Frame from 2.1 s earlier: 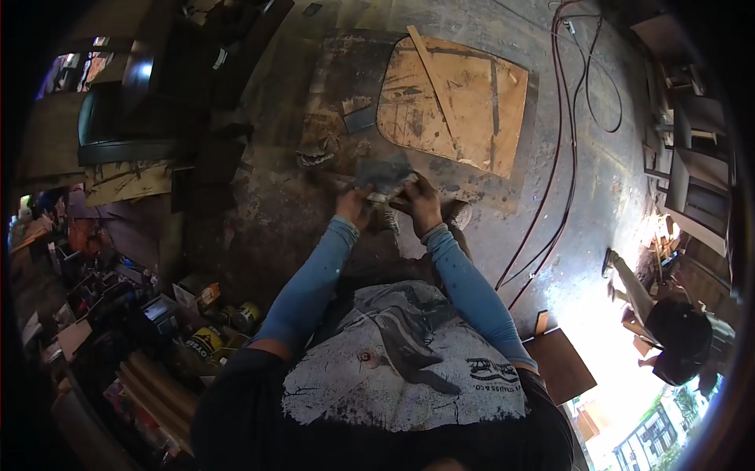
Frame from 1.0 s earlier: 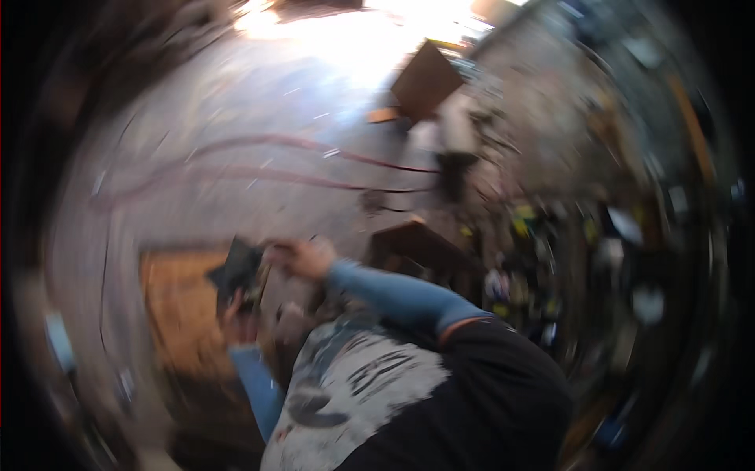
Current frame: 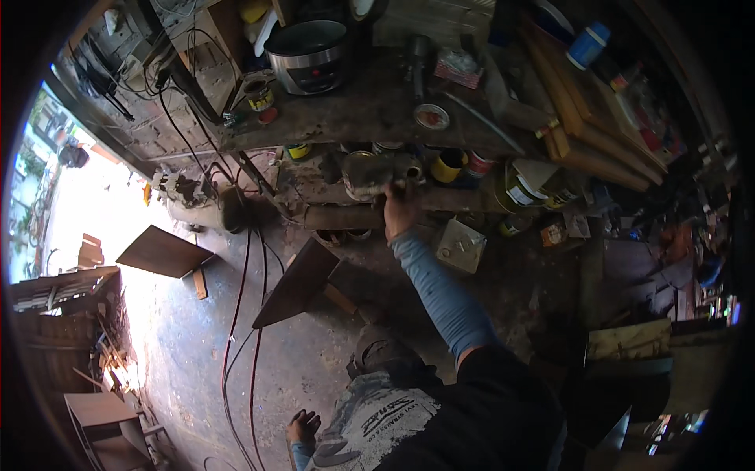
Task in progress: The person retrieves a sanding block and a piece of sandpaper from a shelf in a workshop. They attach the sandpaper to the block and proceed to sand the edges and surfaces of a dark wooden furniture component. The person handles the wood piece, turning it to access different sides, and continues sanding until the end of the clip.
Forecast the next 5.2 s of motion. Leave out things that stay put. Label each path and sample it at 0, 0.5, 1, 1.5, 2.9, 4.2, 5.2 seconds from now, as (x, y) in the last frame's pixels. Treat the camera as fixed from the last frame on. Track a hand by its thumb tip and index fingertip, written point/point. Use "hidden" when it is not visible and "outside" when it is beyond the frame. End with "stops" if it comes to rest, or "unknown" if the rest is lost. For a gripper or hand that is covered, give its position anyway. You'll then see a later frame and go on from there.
small square metal scraper: (370, 174) (296, 146) (397, 269) (480, 400) (445, 273) (347, 215) (371, 161)
wide metal scraper blade: hidden hidden hidden hidden (528, 260) (453, 145) (457, 150)
left hand: (305, 414)/(306, 409) (299, 396)/(294, 392) (302, 434)/(302, 430) (290, 344)/(292, 342) (434, 291)/(438, 278) (339, 216)/(344, 211) (368, 164)/(371, 160)
right hand: (384, 186)/(395, 181) (309, 141)/(314, 137) (404, 275)/(407, 273) (481, 407)/(479, 406) (539, 274)/(541, 270) (443, 159)/(437, 143) (449, 165)/(439, 144)

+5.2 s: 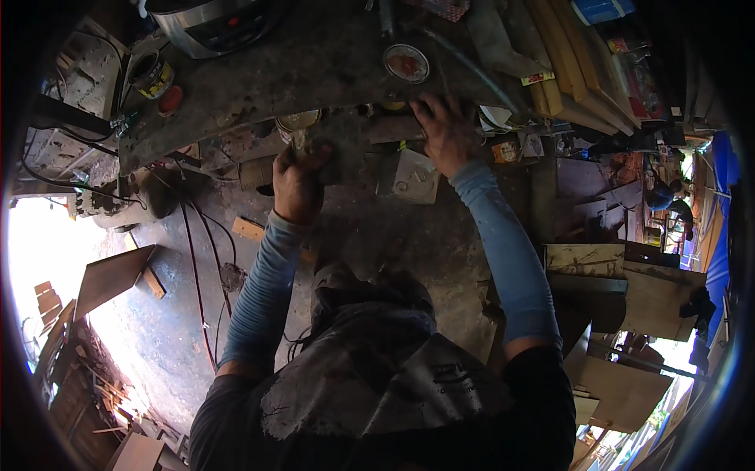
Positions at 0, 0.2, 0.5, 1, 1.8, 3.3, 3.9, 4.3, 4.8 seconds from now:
small square metal scraper: (330, 148) (321, 159) (319, 159) (342, 137) (297, 182) (480, 232) (555, 293) (565, 296) (570, 261)
wide metal scraper blade: (439, 111) (432, 101) (427, 111) (412, 134) (436, 82) (533, 263) (554, 323) (559, 329) (559, 302)
left hand: (328, 154)/(328, 145) (313, 158)/(316, 152) (311, 153)/(313, 146) (335, 136)/(338, 126) (290, 191)/(287, 176) (469, 233)/(487, 231) (554, 294)/(558, 288) (567, 297)/(566, 293) (571, 261)/(570, 263)
right hand: (428, 129)/(415, 103) (420, 122)/(407, 97) (419, 137)/(402, 104) (411, 181)/(385, 142) (430, 104)/(417, 73) (498, 291)/(509, 263) (530, 335)/(551, 318) (544, 334)/(559, 318) (550, 295)/(560, 285)

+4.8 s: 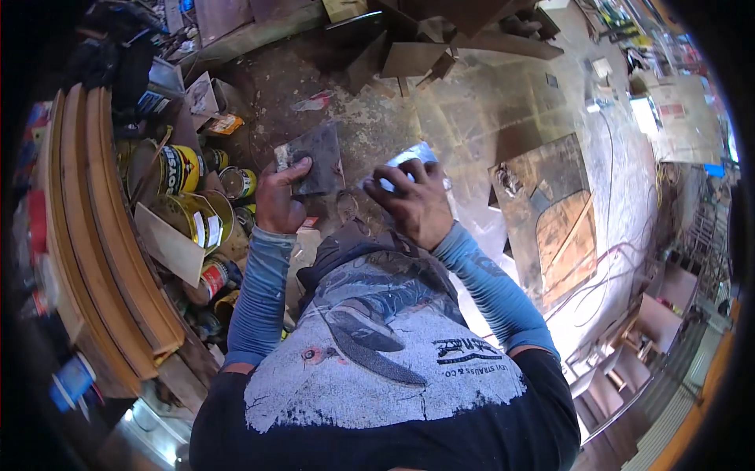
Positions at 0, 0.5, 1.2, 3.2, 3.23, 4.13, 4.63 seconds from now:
small square metal scraper: (311, 160) (278, 132) (320, 32) outside outside (459, 117) (407, 204)
wide metal scraper blade: (406, 162) (377, 142) (387, 34) outside outside hidden hidden
left hand: (311, 164)/(316, 151) (269, 134)/(270, 125) (311, 31)/(312, 29) outside outside (389, 17)/(402, 11) (382, 11)/(391, 12)
right hand: (390, 207)/(368, 184) (360, 176)/(348, 143) (370, 66)/(358, 30) outside outside (450, 115)/(439, 122) (396, 202)/(384, 213)

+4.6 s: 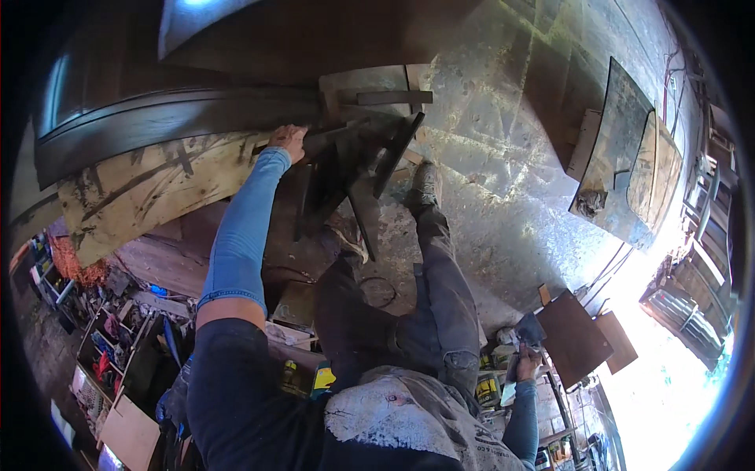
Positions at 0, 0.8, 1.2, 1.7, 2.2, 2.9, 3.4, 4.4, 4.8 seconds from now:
small square metal scraper: (530, 331) (539, 274) (548, 281) (536, 315) (576, 290) (585, 322) (639, 237) (654, 233) (654, 233)
wide metal scraper blade: hidden hidden hidden hidden (562, 324) (600, 296) (626, 273) (663, 327) (673, 359)
dark brown wooden panel with attached strip: (324, 153) (278, 133) (273, 150) (257, 274) (631, 293) (668, 195) (692, 187) (674, 297) (701, 339)
left hand: (300, 149)/(305, 130) (252, 159)/(241, 131) (239, 163)/(222, 139) (218, 300)/(183, 268) (650, 299)/(651, 272) (694, 202)/(697, 184) (725, 195)/(717, 183) (647, 332)/(645, 319) (680, 358)/(689, 353)
right hand: (523, 344)/(519, 355) (541, 295)/(539, 297) (550, 308)/(546, 310) (536, 333)/(531, 330) (581, 310)/(575, 310) (593, 332)/(582, 328) (648, 259)/(636, 252) (684, 311)/(676, 299) (692, 348)/(690, 339)

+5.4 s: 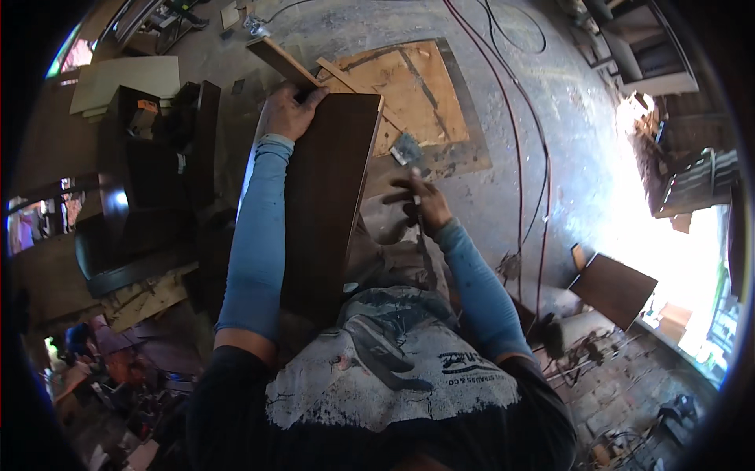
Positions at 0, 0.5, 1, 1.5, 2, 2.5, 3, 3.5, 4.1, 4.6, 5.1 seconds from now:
wide metal scraper blade: (420, 224) (441, 220) (375, 105) (379, 96) (378, 98) (397, 102) (405, 103) (394, 117) (393, 95) (395, 93) (448, 104)
dark brown wooden panel with attached strip: (321, 200) (328, 188) (298, 188) (301, 176) (307, 177) (312, 170) (319, 174) (319, 172) (325, 167) (327, 168) (341, 175)
left hand: (324, 92)/(307, 94) (340, 91)/(303, 87) (310, 98)/(293, 88) (315, 95)/(291, 77) (322, 98)/(294, 76) (328, 94)/(301, 72) (330, 93)/(303, 70) (330, 94)/(300, 70) (333, 95)/(306, 69) (337, 96)/(305, 70) (363, 88)/(328, 79)
right hand: (411, 175)/(391, 191) (444, 206)/(447, 190) (378, 124)/(370, 98) (364, 130)/(360, 96) (372, 139)/(366, 103) (388, 141)/(379, 109) (397, 139)/(389, 97) (390, 149)/(379, 117) (406, 116)/(391, 98) (409, 111)/(390, 95) (441, 128)/(428, 96)

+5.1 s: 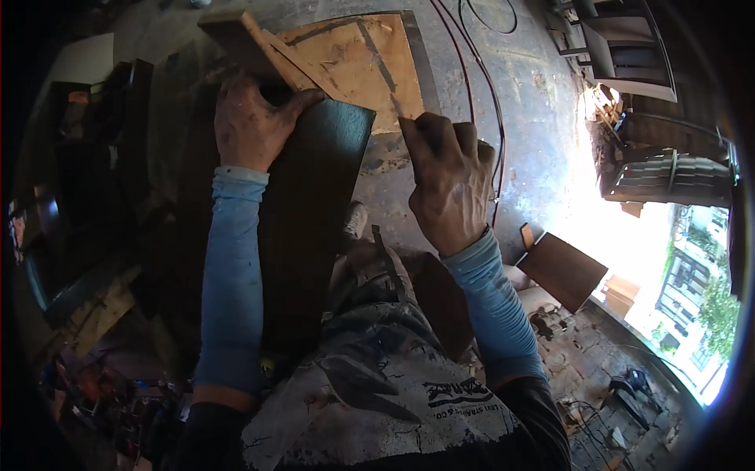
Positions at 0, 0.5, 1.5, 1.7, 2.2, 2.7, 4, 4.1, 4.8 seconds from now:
wide metal scraper blade: (439, 137) (434, 130) (383, 120) (388, 122) (346, 108) (376, 124) (370, 140) (381, 142) (374, 151)
dark brown wooden panel with attached strip: (295, 218) (296, 216) (279, 221) (274, 220) (277, 217) (274, 212) (273, 208) (272, 209) (279, 210)
left hand: (323, 98)/(274, 81) (324, 98)/(269, 71) (300, 103)/(270, 87) (297, 107)/(265, 84) (299, 108)/(257, 75) (294, 107)/(256, 74) (293, 111)/(257, 76) (292, 112)/(256, 77) (301, 110)/(263, 75)
right hand: (425, 167)/(414, 122) (399, 150)/(397, 119) (397, 144)/(388, 128) (379, 138)/(375, 124) (365, 137)/(358, 122) (374, 143)/(367, 123) (349, 184)/(361, 143) (348, 187)/(360, 147) (356, 190)/(364, 156)

